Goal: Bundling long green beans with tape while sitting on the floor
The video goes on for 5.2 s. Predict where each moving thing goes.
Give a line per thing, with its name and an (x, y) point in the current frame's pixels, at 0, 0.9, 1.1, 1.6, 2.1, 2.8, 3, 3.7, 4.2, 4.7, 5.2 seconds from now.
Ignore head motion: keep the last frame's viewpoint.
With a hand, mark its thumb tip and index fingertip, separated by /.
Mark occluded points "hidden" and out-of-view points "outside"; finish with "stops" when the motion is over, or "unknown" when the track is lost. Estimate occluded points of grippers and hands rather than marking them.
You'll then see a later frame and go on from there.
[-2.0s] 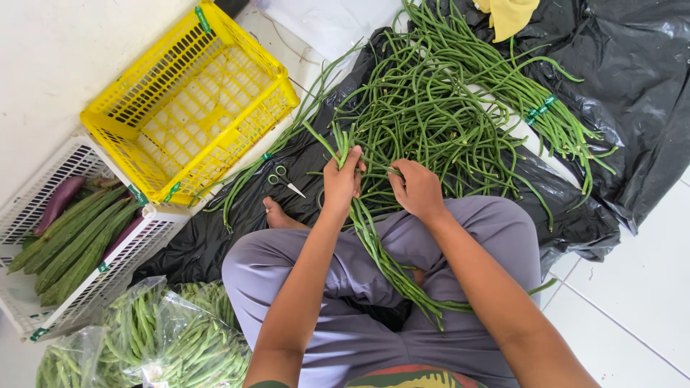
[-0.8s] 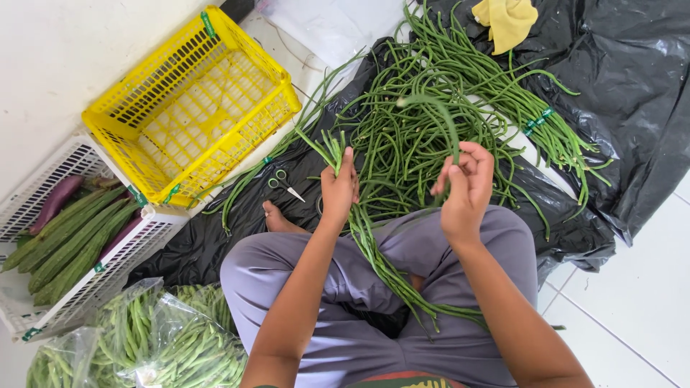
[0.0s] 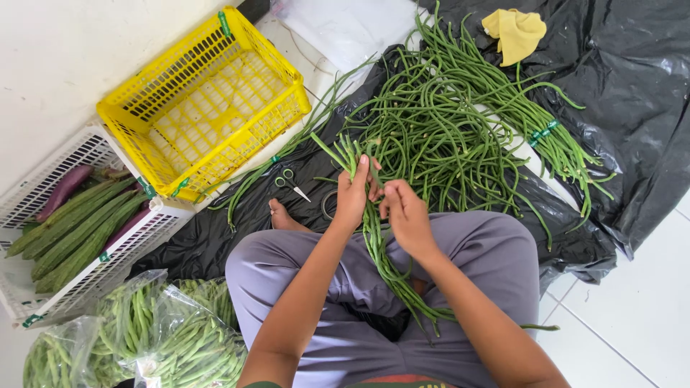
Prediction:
bunch of long green beans: (374, 235) (363, 230) (363, 230) (353, 228) (357, 230) (351, 214) (352, 209) (355, 211) (344, 222) (343, 223) (327, 218)
left hand: (360, 159)/(380, 170) (304, 144)/(321, 159) (309, 145)/(323, 164) (300, 145)/(315, 165) (305, 146)/(320, 162) (309, 146)/(324, 160) (314, 142)/(330, 158) (325, 147)/(334, 160) (292, 142)/(303, 154) (293, 141)/(304, 154) (273, 138)/(284, 153)
right hand: (391, 188)/(379, 194) (405, 247)/(395, 256) (399, 253)/(379, 246) (390, 272)/(366, 238) (405, 249)/(420, 204) (342, 221)/(352, 199) (356, 216)/(353, 208) (368, 206)/(360, 195) (386, 218)/(381, 212) (396, 230)/(390, 233) (397, 232)/(398, 209)

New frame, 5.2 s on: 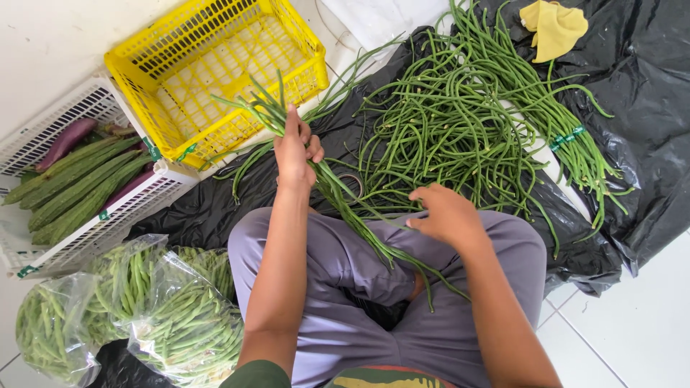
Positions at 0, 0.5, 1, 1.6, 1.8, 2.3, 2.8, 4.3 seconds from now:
bunch of long green beans: (339, 202) (342, 181) (318, 169) (399, 237) (393, 238) (390, 247) (391, 245) (383, 269)
single long green bean: hidden hidden hidden hidden hidden hidden (435, 144) (533, 175)
left hand: (291, 111)/(301, 128) (309, 113)/(323, 130) (200, 99)/(222, 112) (383, 162)/(384, 176) (376, 158)/(376, 176) (386, 158)/(384, 171) (386, 152)/(392, 162) (360, 161)/(371, 180)
right hand: (409, 224)/(412, 200) (329, 192)/(345, 210) (371, 204)/(376, 200) (428, 302)/(436, 306) (414, 295)/(441, 281) (409, 186)/(408, 173) (439, 153)/(438, 151) (576, 132)/(550, 124)

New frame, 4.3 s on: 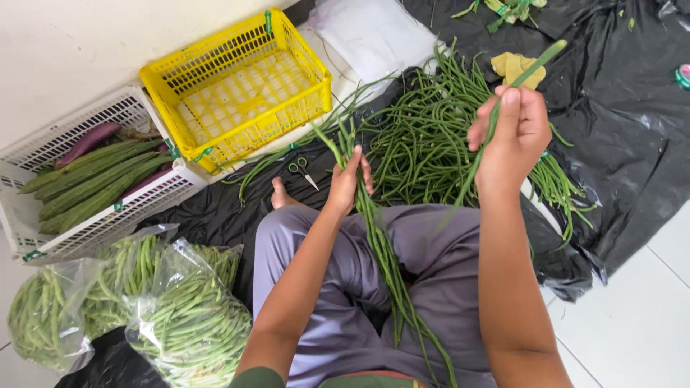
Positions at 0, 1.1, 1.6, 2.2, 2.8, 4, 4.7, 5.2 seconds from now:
bunch of long green beans: (378, 242) (381, 208) (380, 213) (375, 206) (376, 201) (372, 204) (371, 195) (368, 195)
single long green bean: (491, 129) (386, 169) hidden hidden hidden hidden hidden hidden
single long green bean: hidden hidden hidden hidden hidden hidden (366, 155) (374, 177)
left hand: (359, 148)/(368, 165) (379, 138)/(389, 153) (368, 139)/(374, 156) (339, 129)/(348, 139) (343, 127)/(351, 137) (341, 126)/(349, 138) (345, 121)/(358, 120) (337, 116)/(346, 114)
right hand: (514, 94)/(498, 92) (390, 141)/(389, 141) (377, 168)/(380, 141) (390, 216)/(378, 188) (357, 195)/(359, 194) (380, 162)/(380, 154) (382, 168)/(376, 167) (385, 199)/(378, 197)

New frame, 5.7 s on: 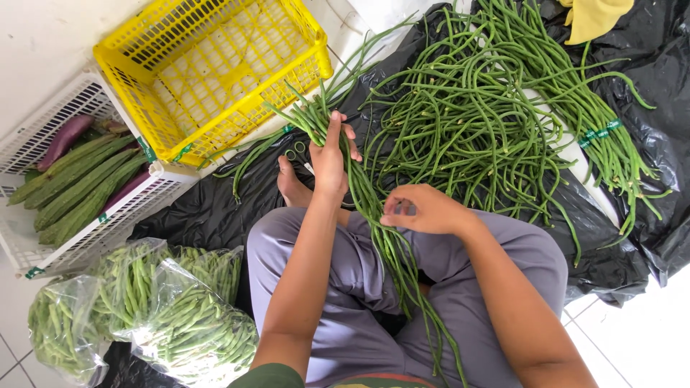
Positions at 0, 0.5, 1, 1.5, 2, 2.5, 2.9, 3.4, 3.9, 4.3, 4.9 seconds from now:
bunch of long green beans: (377, 221) (377, 224) (375, 223) (377, 215) (383, 220) (379, 226) (358, 239) (361, 238) (370, 243) stops
single long green bean: hidden hidden hidden hidden hidden hidden hidden hidden (425, 160) (467, 150) (430, 137)
left hand: (332, 117)/(347, 118) (321, 121)/(331, 123) (329, 118)/(341, 120) (345, 120)/(356, 120) (355, 124)/(366, 144) (322, 121)/(331, 137) (328, 132)/(337, 141) (343, 129)/(352, 160) (349, 132)/(358, 156) (357, 132)/(364, 167) (351, 134)/(361, 151)
right hand: (383, 222)/(386, 215) (372, 222)/(382, 237) (381, 225)/(389, 245) (386, 179)/(390, 191) (367, 188)/(374, 170) (365, 212)/(353, 218) (369, 235)/(379, 208) (413, 175)/(417, 157) (425, 170)/(415, 154) (469, 155)/(458, 161) (440, 164)/(436, 160)

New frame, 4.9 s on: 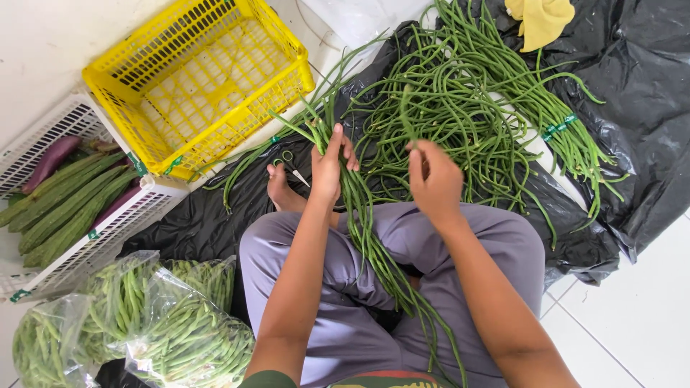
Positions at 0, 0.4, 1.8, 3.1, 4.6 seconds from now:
bunch of long green beans: (362, 226) (365, 219) (382, 218) (334, 190) (350, 209)
single long green bean: (409, 127) (362, 166) hidden hidden hidden
left hand: (338, 130)/(348, 145) (347, 128)/(364, 138) (373, 148)/(374, 144) (298, 114)/(295, 109) (332, 130)/(336, 124)
right hand: (420, 150)/(416, 147) (362, 178)/(358, 167) (410, 148)/(409, 144) (358, 233)/(360, 236) (418, 189)/(409, 182)

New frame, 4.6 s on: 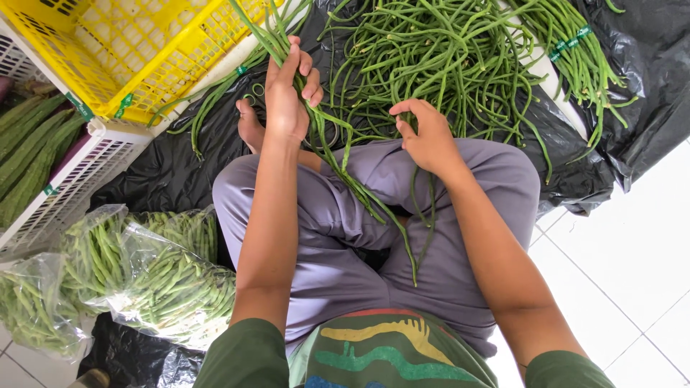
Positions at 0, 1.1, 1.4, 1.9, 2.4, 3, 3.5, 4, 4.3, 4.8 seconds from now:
bunch of long green beans: (323, 149) (375, 151) (355, 135) (344, 127) (346, 129) (350, 132) (350, 134) (352, 132) (352, 129) (353, 125)
left hand: (294, 50)/(298, 41) (407, 96)/(417, 101) (385, 96)/(399, 90) (338, 55)/(354, 66) (361, 59)/(386, 51) (365, 74)/(390, 59) (368, 79)/(390, 76) (374, 70)/(392, 81) (362, 75)/(378, 84) (371, 58)/(385, 68)
right hand: (400, 121)/(391, 114) (410, 76)/(389, 60) (390, 83)/(377, 85) (389, 67)/(377, 71) (375, 86)/(366, 82) (376, 80)/(371, 74) (384, 79)/(381, 73) (405, 65)/(396, 48) (404, 69)/(391, 42) (381, 77)/(383, 63)

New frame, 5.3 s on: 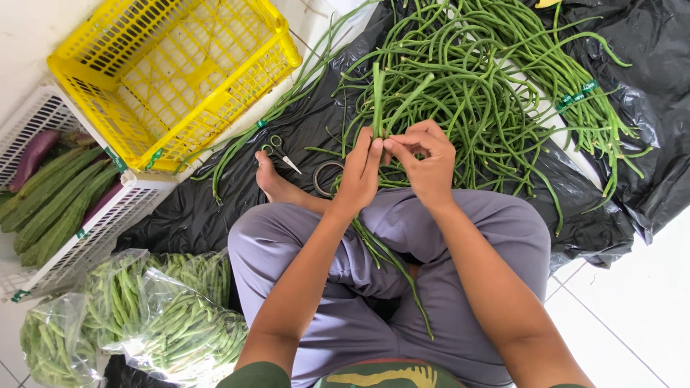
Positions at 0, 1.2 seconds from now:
bunch of long green beans: (361, 194) (327, 202)
left hand: (375, 142)/(391, 148) (278, 124)/(284, 106)
right hand: (389, 139)/(394, 130) (363, 164)/(358, 158)

